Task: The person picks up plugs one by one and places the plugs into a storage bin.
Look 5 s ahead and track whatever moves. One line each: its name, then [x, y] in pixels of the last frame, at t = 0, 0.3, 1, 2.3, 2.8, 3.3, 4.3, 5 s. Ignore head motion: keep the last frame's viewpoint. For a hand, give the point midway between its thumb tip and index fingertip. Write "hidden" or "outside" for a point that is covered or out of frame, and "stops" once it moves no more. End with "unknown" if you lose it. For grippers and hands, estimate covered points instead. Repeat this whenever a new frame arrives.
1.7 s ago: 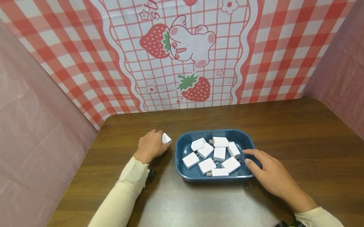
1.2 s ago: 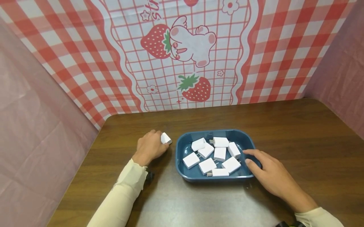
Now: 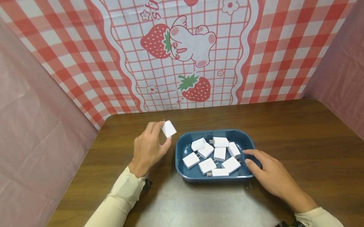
white charger plug: [169, 129] [172, 127] [188, 134] [209, 153] [211, 156] [213, 161] [208, 163] [207, 163]
left hand: [170, 130] [173, 129] [189, 135] [210, 155] [211, 159] [214, 158] [207, 158] [188, 156]

